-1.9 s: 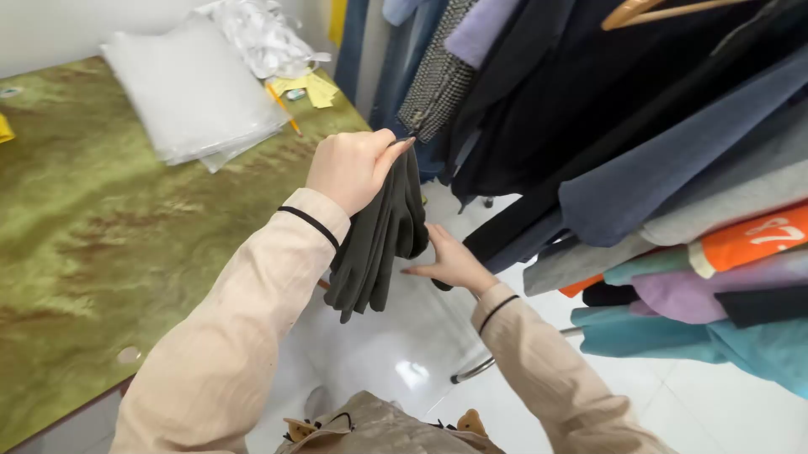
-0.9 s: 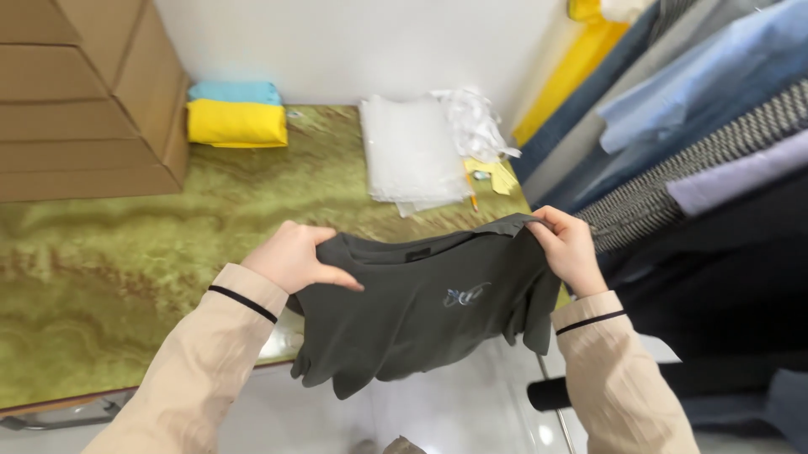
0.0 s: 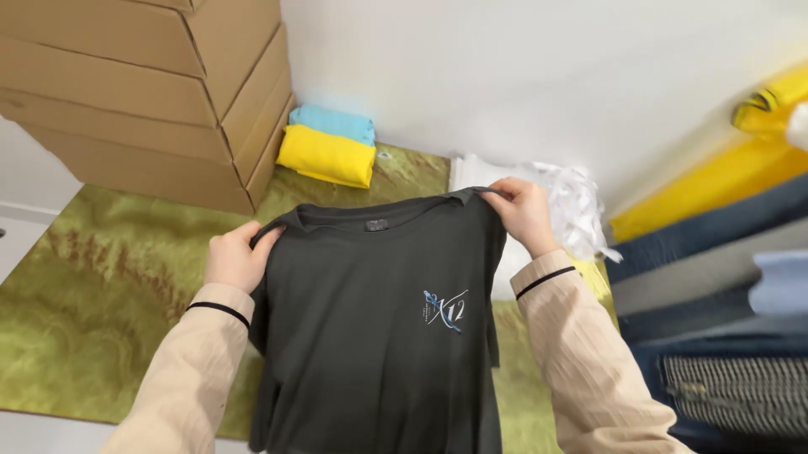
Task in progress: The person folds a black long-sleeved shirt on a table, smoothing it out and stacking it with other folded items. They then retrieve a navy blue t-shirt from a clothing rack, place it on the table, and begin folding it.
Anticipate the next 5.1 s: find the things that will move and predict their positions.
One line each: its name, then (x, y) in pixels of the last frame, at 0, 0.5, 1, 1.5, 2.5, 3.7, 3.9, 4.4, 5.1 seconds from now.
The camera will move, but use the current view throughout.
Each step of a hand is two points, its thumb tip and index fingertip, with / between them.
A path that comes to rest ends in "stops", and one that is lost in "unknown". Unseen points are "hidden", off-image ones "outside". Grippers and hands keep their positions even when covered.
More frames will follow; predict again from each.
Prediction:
dark gray printed t-shirt: (376, 330) (355, 295) (343, 314) (344, 319) (335, 318) (343, 304) (340, 297) (323, 302) (324, 313)
left hand: (278, 234)/(266, 245) (263, 204)/(250, 202) (250, 272)/(228, 258) (255, 284)/(246, 288) (203, 275)/(193, 278) (285, 267)/(267, 239) stops
right hand: (482, 195)/(483, 193) (421, 171)/(425, 171) (407, 199)/(412, 187) (357, 247)/(372, 225) unknown

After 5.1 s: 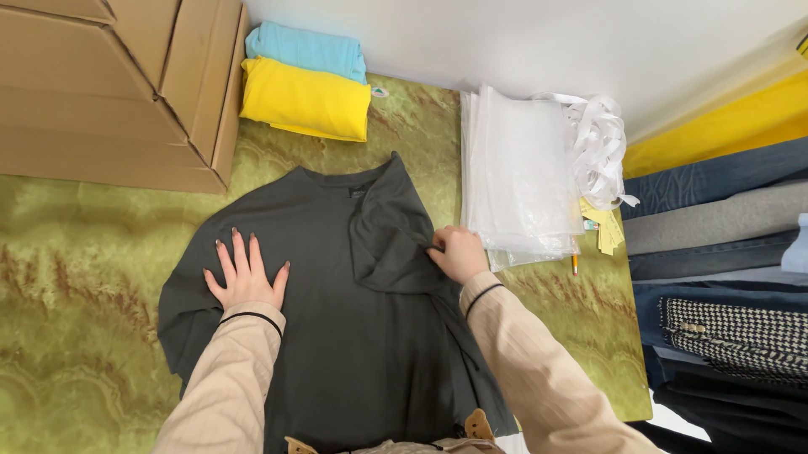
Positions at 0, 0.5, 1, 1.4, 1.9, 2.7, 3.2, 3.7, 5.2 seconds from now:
dark gray printed t-shirt: (341, 315) (332, 312) (341, 315) (329, 324) (295, 337) (290, 319) (343, 279) (435, 230) (395, 278)
left hand: (285, 265)/(253, 236) (334, 272)/(330, 306) (337, 316)/(330, 312) (324, 314)/(318, 313) (192, 325)/(192, 330) (187, 316)/(160, 310) (258, 224)/(249, 206) (420, 91)/(408, 61) (248, 348)/(244, 347)
right hand: (432, 253)/(439, 250) (344, 354)/(340, 342) (388, 206)/(374, 177) (384, 193)/(385, 187) (323, 170)/(326, 163) (331, 215)/(350, 195) (433, 192)/(437, 182) (568, 136)/(580, 135) (436, 356)/(441, 360)

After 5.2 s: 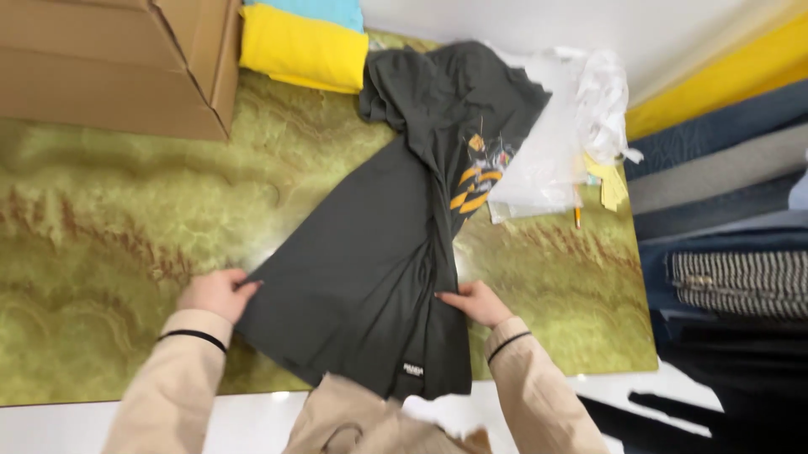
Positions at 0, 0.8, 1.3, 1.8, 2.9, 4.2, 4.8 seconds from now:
dark gray printed t-shirt: (398, 221) (380, 235) (360, 234) (345, 227) (343, 201) (334, 206) (302, 235)
left hand: (254, 285)/(249, 286) (307, 337)/(295, 303) (400, 370)/(360, 348) (332, 349)/(327, 332) (205, 260)/(213, 254) (126, 209)/(122, 209) (146, 279)/(97, 267)
right hand: (439, 299)/(445, 305) (424, 323)/(433, 336) (372, 325)/(376, 345) (387, 279)/(383, 289) (390, 136)/(390, 141) (408, 261)/(419, 270) (491, 229)/(492, 228)

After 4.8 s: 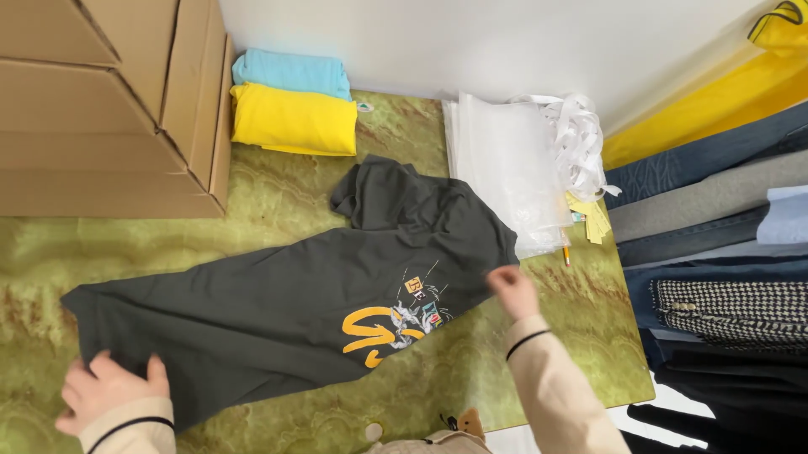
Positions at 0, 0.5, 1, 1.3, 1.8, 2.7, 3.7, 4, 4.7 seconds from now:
dark gray printed t-shirt: (309, 303) (312, 302) (303, 306) (297, 316) (296, 318) (294, 310) (304, 299) (297, 292) (291, 303)
left hand: (156, 365)/(106, 361) (139, 380)/(102, 400) (69, 364)/(47, 375) (102, 342)/(37, 339) (281, 277)/(244, 253) (275, 270)/(238, 251) (389, 246)/(378, 241) (379, 234)/(373, 230) (378, 238)/(373, 209)
right hand: (491, 277)/(491, 275) (494, 258)/(502, 266) (516, 321)/(521, 320) (520, 338)/(526, 340) (452, 251)/(462, 232) (444, 201)/(448, 192) (447, 221)/(446, 215) (444, 215)/(444, 211) (409, 216)/(413, 206)

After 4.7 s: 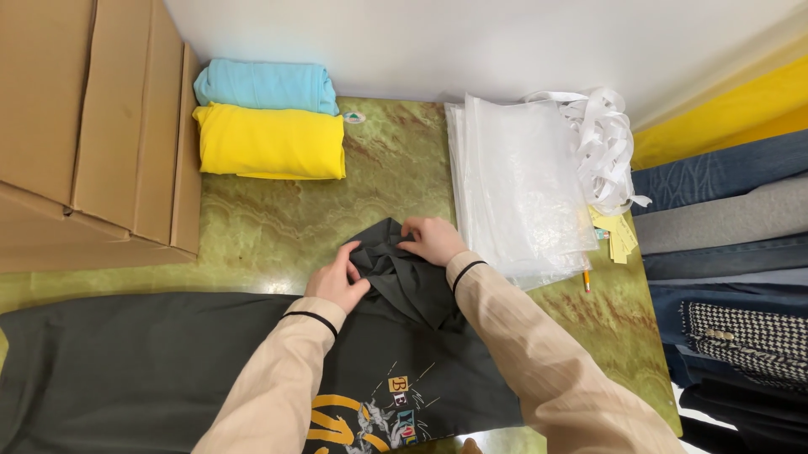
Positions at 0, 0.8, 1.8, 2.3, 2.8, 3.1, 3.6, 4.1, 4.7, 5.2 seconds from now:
dark gray printed t-shirt: (265, 363) (267, 361) (271, 355) (269, 352) (275, 352) (285, 348) (277, 378) (279, 389) (291, 372) (294, 363)
left hand: (364, 284)/(358, 247) (345, 251)/(335, 252) (356, 263)/(348, 258) (354, 244)/(327, 234) (348, 246)/(339, 233) (347, 263)/(341, 255) (344, 391)/(358, 387) (369, 404)/(374, 385) (410, 360)/(404, 320) (418, 344)/(409, 313)
right hand: (401, 249)/(405, 236) (436, 193)/(440, 192) (439, 251)/(441, 248) (423, 206)/(440, 187) (415, 188)/(416, 179) (450, 205)/(455, 199) (474, 403)/(481, 398) (472, 386)/(473, 380) (451, 322)/(469, 289) (523, 362)/(550, 348)

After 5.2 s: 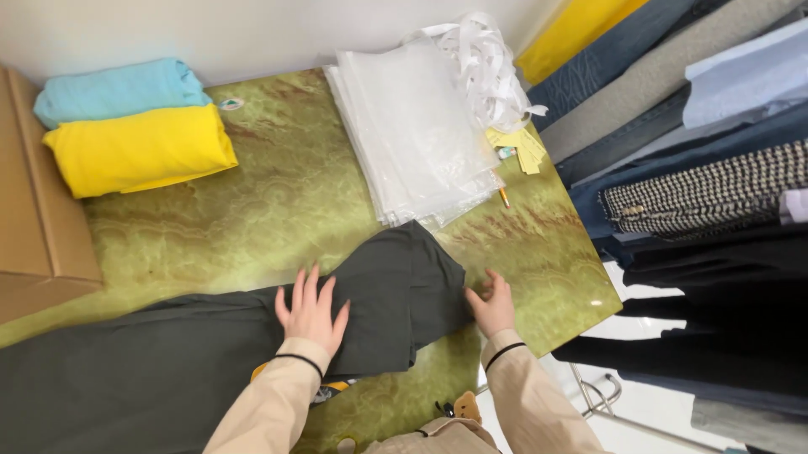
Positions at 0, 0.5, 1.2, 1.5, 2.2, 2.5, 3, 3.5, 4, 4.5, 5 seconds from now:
dark gray printed t-shirt: (234, 359) (286, 339) (306, 338) (324, 337) (358, 337) (343, 341) (333, 346) (363, 337) (372, 340) (379, 338) (367, 334)
left hand: (349, 304)/(333, 278) (410, 242)/(418, 225) (438, 238)/(437, 240) (465, 245)/(457, 245) (446, 235)/(441, 236) (381, 259)/(394, 250) (452, 254)/(461, 256) (451, 224)/(450, 226) (401, 278)/(417, 256) (464, 257)/(459, 257) (387, 284)/(409, 268)
right hand: (465, 292)/(486, 272) (450, 308)/(466, 302) (465, 316)/(468, 309) (484, 317)/(488, 310) (478, 323)/(489, 317) (433, 350)/(437, 335) (448, 328)/(465, 312) (493, 301)/(508, 293) (460, 320)/(475, 307) (460, 311)/(479, 294) (419, 342)/(432, 314)

